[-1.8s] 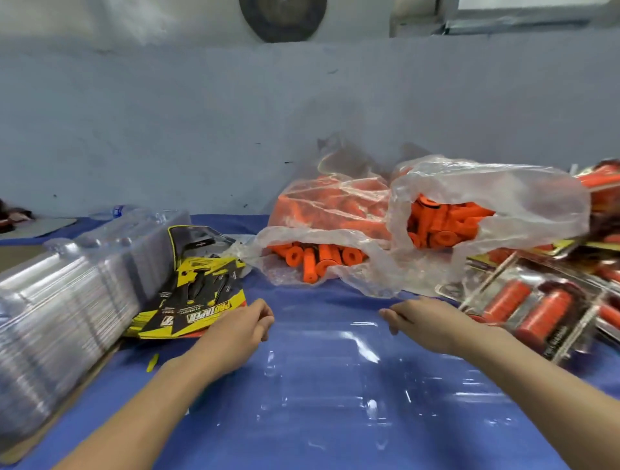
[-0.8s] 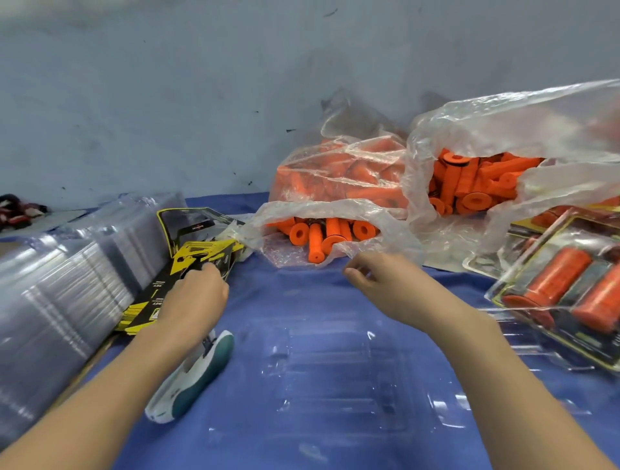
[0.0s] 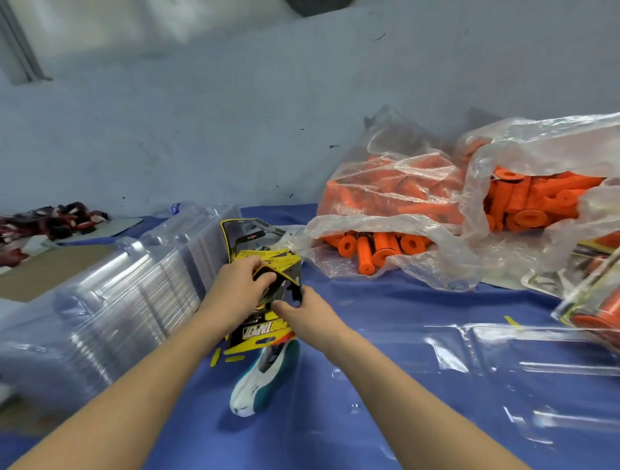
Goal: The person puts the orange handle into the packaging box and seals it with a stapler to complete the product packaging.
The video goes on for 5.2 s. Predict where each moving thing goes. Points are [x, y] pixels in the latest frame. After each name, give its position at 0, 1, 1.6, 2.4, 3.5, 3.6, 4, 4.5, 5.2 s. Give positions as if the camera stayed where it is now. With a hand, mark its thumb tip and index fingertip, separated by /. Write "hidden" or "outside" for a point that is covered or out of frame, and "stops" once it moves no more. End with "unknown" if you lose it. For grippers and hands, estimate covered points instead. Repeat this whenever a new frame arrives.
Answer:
black and yellow insert card: [263, 300] [262, 160] [392, 313] [408, 306] [329, 335] [316, 334] [313, 332] [329, 349] [381, 370]
clear plastic clamshell box: [470, 388] [470, 388] [470, 388] [470, 388] [470, 388] [470, 388] [476, 393] [477, 390] [482, 392]
left hand: [274, 270]/[272, 274] [209, 100]/[214, 113] [316, 274]/[325, 285] [322, 307]/[326, 300] [277, 300]/[281, 306] [265, 299]/[269, 302] [263, 296]/[269, 300] [279, 310]/[285, 310] [322, 321]/[325, 325]
right hand: [274, 302]/[282, 298] [363, 187]/[356, 191] [458, 287]/[446, 285] [470, 309]/[475, 309] [457, 329]/[452, 301] [449, 340]/[446, 305] [451, 358]/[444, 319] [449, 356]/[433, 317] [459, 327]/[436, 310]

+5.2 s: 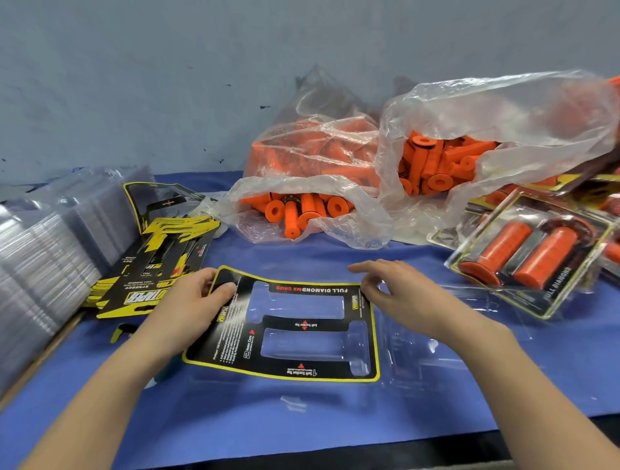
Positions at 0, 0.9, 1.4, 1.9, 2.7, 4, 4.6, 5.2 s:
left hand: [233, 284]/[237, 287] [220, 287]/[213, 281] [222, 292]/[222, 279] [222, 293]/[221, 285] [232, 313]/[227, 305] [265, 380]/[271, 366] [267, 371]/[273, 370] [263, 368]/[270, 364]
right hand: [364, 279]/[346, 265] [359, 280]/[342, 268] [359, 283]/[343, 275] [356, 282]/[342, 275] [358, 279]/[343, 273] [346, 386]/[341, 366] [343, 368]/[361, 367] [351, 373]/[359, 369]

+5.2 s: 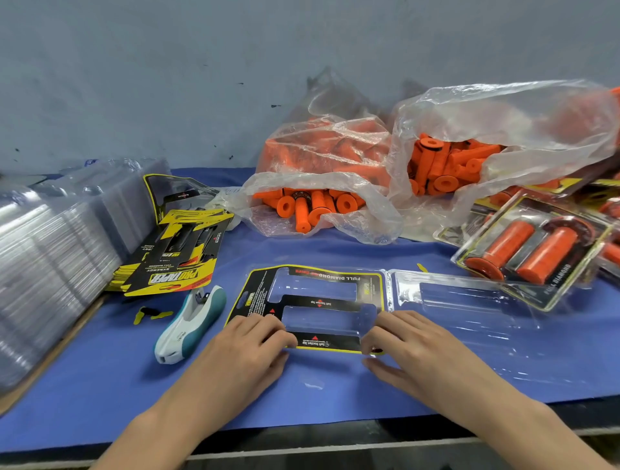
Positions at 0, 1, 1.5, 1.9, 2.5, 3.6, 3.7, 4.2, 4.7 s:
black and yellow insert card: [308, 306] [318, 305] [321, 306] [323, 307] [324, 307] [319, 307] [317, 305] [311, 304] [319, 297]
clear plastic clamshell box: [390, 313] [400, 315] [402, 318] [405, 322] [406, 323] [400, 323] [399, 318] [393, 300] [395, 308]
left hand: [282, 349]/[288, 346] [277, 339]/[279, 336] [258, 342]/[254, 340] [259, 328]/[256, 326] [296, 299]/[294, 303] [378, 365]/[384, 353] [381, 359]/[384, 349] [380, 351]/[384, 340] [315, 223]/[316, 219]
right hand: [365, 355]/[372, 351] [374, 347]/[382, 352] [366, 354]/[376, 357] [391, 292]/[383, 292] [407, 271]/[400, 265] [393, 276]/[390, 277] [389, 265]/[386, 266] [367, 258]/[364, 254] [377, 230]/[367, 230]

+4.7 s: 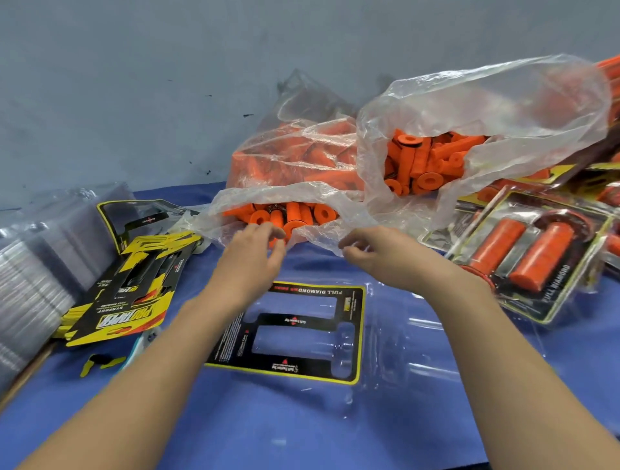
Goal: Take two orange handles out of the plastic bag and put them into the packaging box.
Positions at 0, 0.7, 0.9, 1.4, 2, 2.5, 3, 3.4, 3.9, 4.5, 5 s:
orange handle grip: hidden hidden [290, 223] [282, 193] [275, 238] [274, 245] [273, 266] [281, 265] [272, 283] [288, 298] [291, 299]
left hand: [279, 242]/[281, 237] [293, 231]/[289, 221] [284, 215]/[284, 215] [261, 178]/[266, 183] [290, 262]/[273, 236] [277, 249]/[257, 242] [228, 229]/[223, 270] [242, 237]/[243, 266] [226, 256]/[220, 284] [248, 268]/[237, 294] [251, 267]/[240, 290]
right hand: [346, 246]/[337, 245] [354, 247]/[343, 248] [358, 242]/[346, 245] [280, 219]/[285, 188] [270, 263]/[253, 234] [253, 270]/[245, 236] [287, 232]/[275, 247] [293, 237]/[286, 251] [354, 256]/[348, 256] [357, 282]/[350, 272] [353, 283]/[342, 274]

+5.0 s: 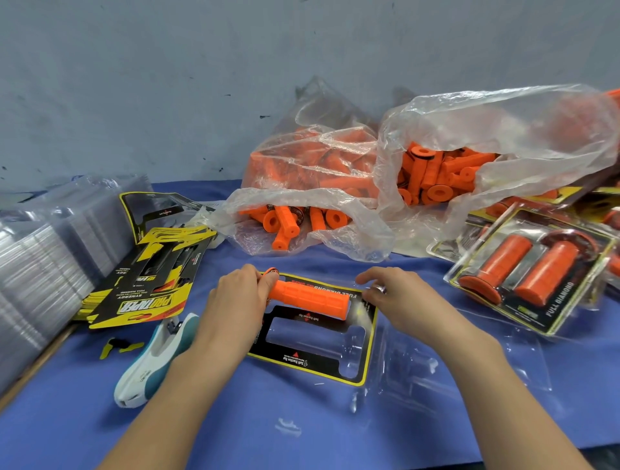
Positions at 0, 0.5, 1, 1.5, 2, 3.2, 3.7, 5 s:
black and yellow insert card: [300, 322] [300, 322] [300, 322] [300, 322] [300, 322] [320, 313] [322, 313] [325, 316]
clear plastic clamshell box: [380, 339] [381, 340] [384, 340] [385, 346] [385, 346] [400, 319] stops
orange handle grip: [307, 298] [308, 302] [310, 306] [313, 305] [313, 305] [320, 298] [321, 298] hidden
left hand: [272, 265]/[259, 286] [273, 271]/[260, 291] [278, 275]/[266, 287] [224, 273]/[220, 283] [223, 284]/[223, 293] [282, 275]/[268, 302] [288, 278]/[270, 311] unknown
right hand: [367, 286]/[356, 277] [368, 285]/[355, 277] [370, 286]/[356, 279] [374, 275]/[362, 272] [382, 281]/[378, 279] [355, 270]/[347, 261] [349, 295]/[347, 286] unknown

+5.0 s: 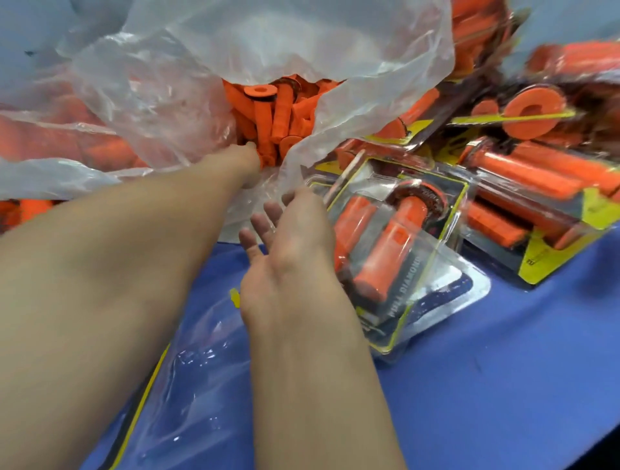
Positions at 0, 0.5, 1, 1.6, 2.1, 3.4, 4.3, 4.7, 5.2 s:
orange handle grip: hidden hidden [215, 89] outside outside outside [38, 445] outside outside

